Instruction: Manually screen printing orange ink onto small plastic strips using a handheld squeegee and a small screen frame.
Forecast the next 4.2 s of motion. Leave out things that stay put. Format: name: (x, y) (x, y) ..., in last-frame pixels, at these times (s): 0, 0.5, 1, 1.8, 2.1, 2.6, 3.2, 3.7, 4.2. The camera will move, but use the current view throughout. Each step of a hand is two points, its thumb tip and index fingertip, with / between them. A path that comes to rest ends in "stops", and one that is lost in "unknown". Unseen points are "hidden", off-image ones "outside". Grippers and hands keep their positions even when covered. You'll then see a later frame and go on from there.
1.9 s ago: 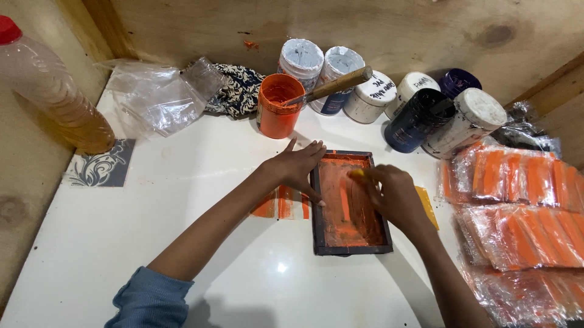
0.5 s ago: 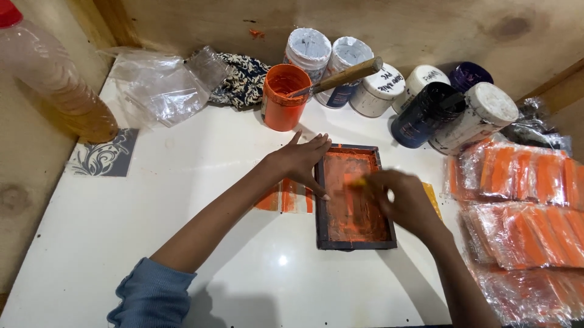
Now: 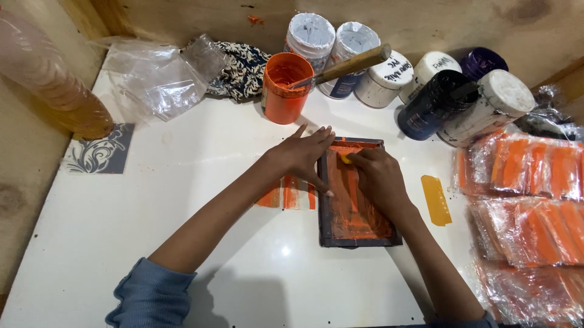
small yellow squeegee: (345, 159) (350, 214) (375, 173) (378, 160) (379, 160) (377, 160) (380, 160) (381, 161) (386, 158)
black screen printing frame: (358, 192) (355, 193) (358, 193) (358, 193) (358, 194) (358, 194) (361, 191) (363, 190) (374, 186)
left hand: (330, 202)/(333, 137) (328, 201)/(334, 135) (315, 145)/(318, 125) (261, 159)/(261, 160) (259, 161)/(259, 160) (257, 163)/(255, 161) stops
right hand: (356, 161)/(349, 160) (370, 220)/(356, 211) (391, 176)/(374, 167) (394, 161)/(382, 156) (397, 167)/(387, 143) (385, 178)/(380, 150) (388, 179)/(382, 148) (387, 179)/(382, 148) (394, 178)/(388, 145)

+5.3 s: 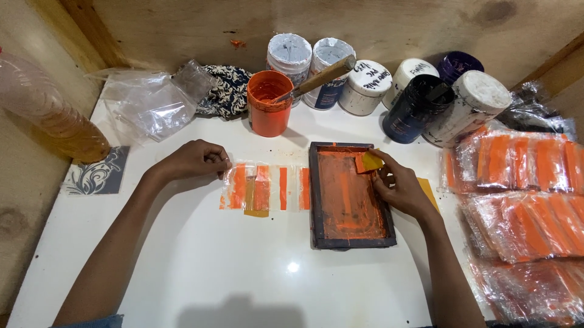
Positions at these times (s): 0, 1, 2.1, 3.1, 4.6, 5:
small yellow squeegee: (369, 162) (367, 162) (353, 153) (341, 182) (369, 151) (367, 151)
left hand: (231, 168)/(228, 172) (313, 201)/(315, 158) (325, 205)/(319, 147) stops
right hand: (379, 179)/(371, 150) (373, 162)/(383, 153) (363, 156)/(360, 150) (354, 185)/(346, 185) (367, 153)/(371, 148) (366, 153)/(369, 146)

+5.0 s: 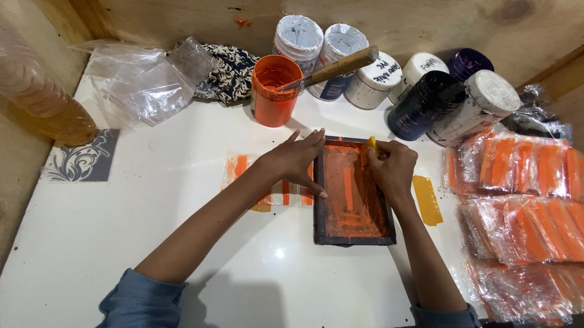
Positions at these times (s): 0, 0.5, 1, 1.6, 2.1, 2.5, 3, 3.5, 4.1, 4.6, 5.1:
small yellow squeegee: (371, 147) (365, 145) (361, 144) (354, 143) (343, 169) (346, 203) (367, 188) (373, 158) (374, 160) stops
left hand: (328, 203)/(325, 141) (327, 203)/(325, 141) (327, 203)/(325, 141) (328, 203)/(324, 141) (326, 203)/(324, 141) (327, 202)/(324, 141) (323, 196)/(325, 138) (238, 148)/(240, 143) (240, 161)/(230, 163) (236, 164)/(226, 164) (233, 166)/(224, 164)
right hand: (371, 149)/(374, 141) (367, 150)/(369, 139) (364, 149)/(366, 139) (357, 148)/(355, 139) (353, 170)/(348, 162) (359, 205)/(352, 199) (373, 193)/(375, 180) (379, 156)/(385, 150) (381, 158)/(388, 147) (380, 179)/(376, 150) (382, 179)/(377, 149)

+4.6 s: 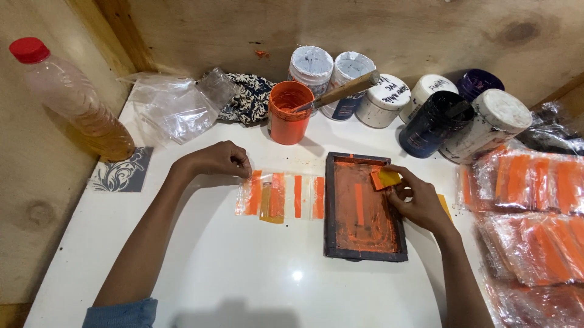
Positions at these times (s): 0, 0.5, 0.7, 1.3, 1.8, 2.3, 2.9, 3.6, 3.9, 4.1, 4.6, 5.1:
small yellow squeegee: (385, 178) (387, 178) (388, 178) (411, 167) (397, 167) (390, 170) (389, 171) (387, 169) (383, 162) (381, 157) (370, 162) (363, 174)
black screen printing frame: (364, 207) (369, 205) (371, 205) (406, 184) (377, 193) (374, 201) stops
clear plastic strip with orange stripes: (280, 194) (285, 195) (286, 195) (297, 197) (287, 195) (280, 194) stops
left hand: (253, 178)/(243, 178) (250, 180)/(242, 179) (252, 181)/(244, 179) (247, 182)/(233, 182) (249, 173)/(237, 176) (283, 182)/(285, 159) (359, 218)/(355, 155) (341, 209)/(351, 152) (340, 207)/(351, 151) (341, 208)/(351, 152) (338, 204)/(351, 151) (342, 210)/(352, 152)
right hand: (390, 195)/(386, 167) (392, 194)/(387, 165) (392, 195)/(387, 167) (412, 186)/(410, 156) (402, 181)/(398, 155) (399, 185)/(392, 161) (399, 187)/(391, 163) (396, 168)/(401, 161) (393, 161)/(395, 154) (391, 157)/(388, 150) (379, 164)/(374, 162) (372, 178)/(367, 178)

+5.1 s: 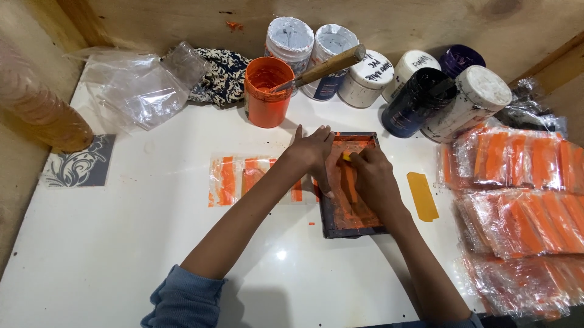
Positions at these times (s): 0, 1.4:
small yellow squeegee: (347, 157) (353, 144)
right hand: (355, 161)/(351, 161) (367, 148)/(358, 145)

